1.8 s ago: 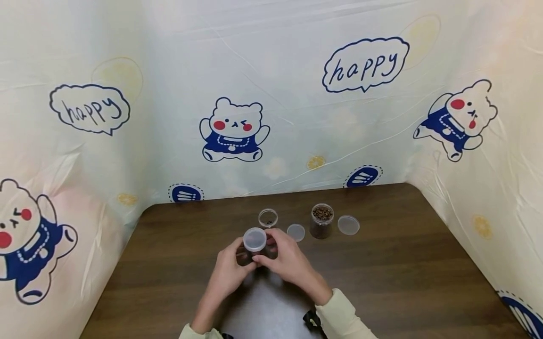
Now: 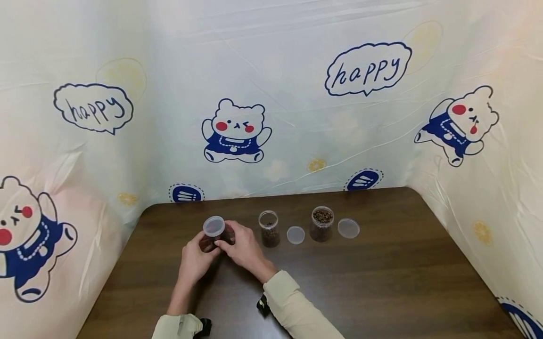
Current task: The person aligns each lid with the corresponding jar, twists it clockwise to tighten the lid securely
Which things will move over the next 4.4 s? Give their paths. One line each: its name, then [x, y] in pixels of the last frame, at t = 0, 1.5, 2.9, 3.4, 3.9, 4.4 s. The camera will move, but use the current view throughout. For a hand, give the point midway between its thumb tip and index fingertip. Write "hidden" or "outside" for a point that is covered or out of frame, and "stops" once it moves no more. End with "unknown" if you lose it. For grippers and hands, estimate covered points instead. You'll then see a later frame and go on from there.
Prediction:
left hand: [209, 239] [200, 231] [258, 227] [262, 226] stops
right hand: [210, 233] [225, 231] [279, 229] [280, 234] stops

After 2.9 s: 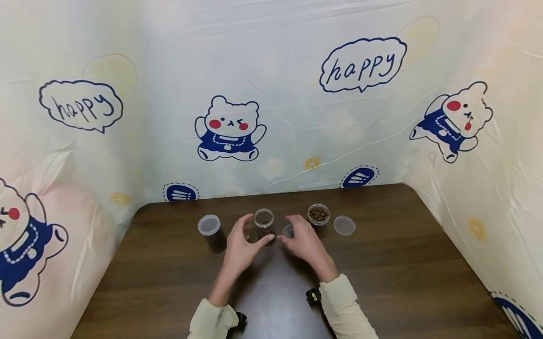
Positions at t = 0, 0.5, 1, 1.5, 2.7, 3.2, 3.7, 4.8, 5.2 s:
narrow clear jar of coffee beans: [265, 225] [265, 225] [264, 225] [265, 225] [263, 244] [264, 259] stops
small translucent round lid: [288, 232] [287, 232] [285, 231] [283, 233] [283, 248] [286, 262] [285, 266] [289, 252] [286, 256]
left hand: [254, 226] [257, 225] [259, 224] [259, 225] [260, 243] [262, 258] stops
right hand: [274, 228] [276, 232] [278, 232] [276, 234] [273, 245] [277, 259] [277, 264] [283, 254] [277, 255]

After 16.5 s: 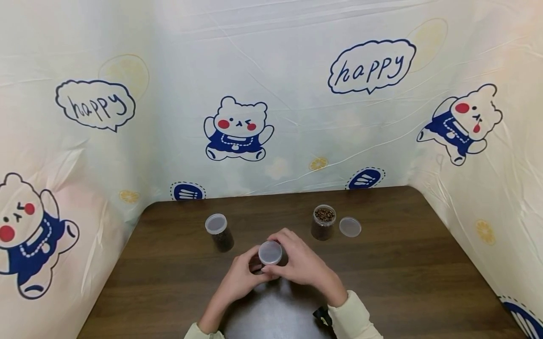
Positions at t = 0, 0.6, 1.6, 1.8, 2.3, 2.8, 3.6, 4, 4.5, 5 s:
narrow clear jar of coffee beans: [270, 264] [270, 264] [270, 264] [269, 264] [268, 262] [270, 256] [277, 229] stops
small translucent round lid: [270, 252] [270, 252] [270, 252] [269, 253] [269, 252] [270, 246] [277, 219] stops
left hand: [267, 262] [268, 264] [266, 265] [266, 265] [267, 265] [268, 260] [272, 232] [270, 230] stops
right hand: [257, 256] [261, 252] [258, 257] [257, 257] [259, 259] [260, 252] [266, 224] stops

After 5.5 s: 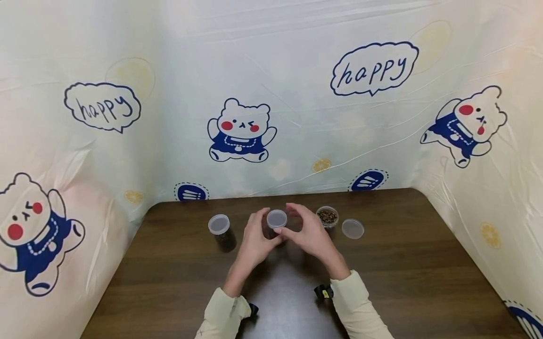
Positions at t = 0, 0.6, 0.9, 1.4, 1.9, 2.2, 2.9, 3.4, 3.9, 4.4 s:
left hand: [269, 222] [286, 217] [302, 216] [316, 222] [317, 221] [317, 221] [320, 221] [321, 221] [320, 222] [318, 225]
right hand: [274, 217] [299, 206] [321, 204] [343, 208] [344, 215] [342, 220] [342, 226] stops

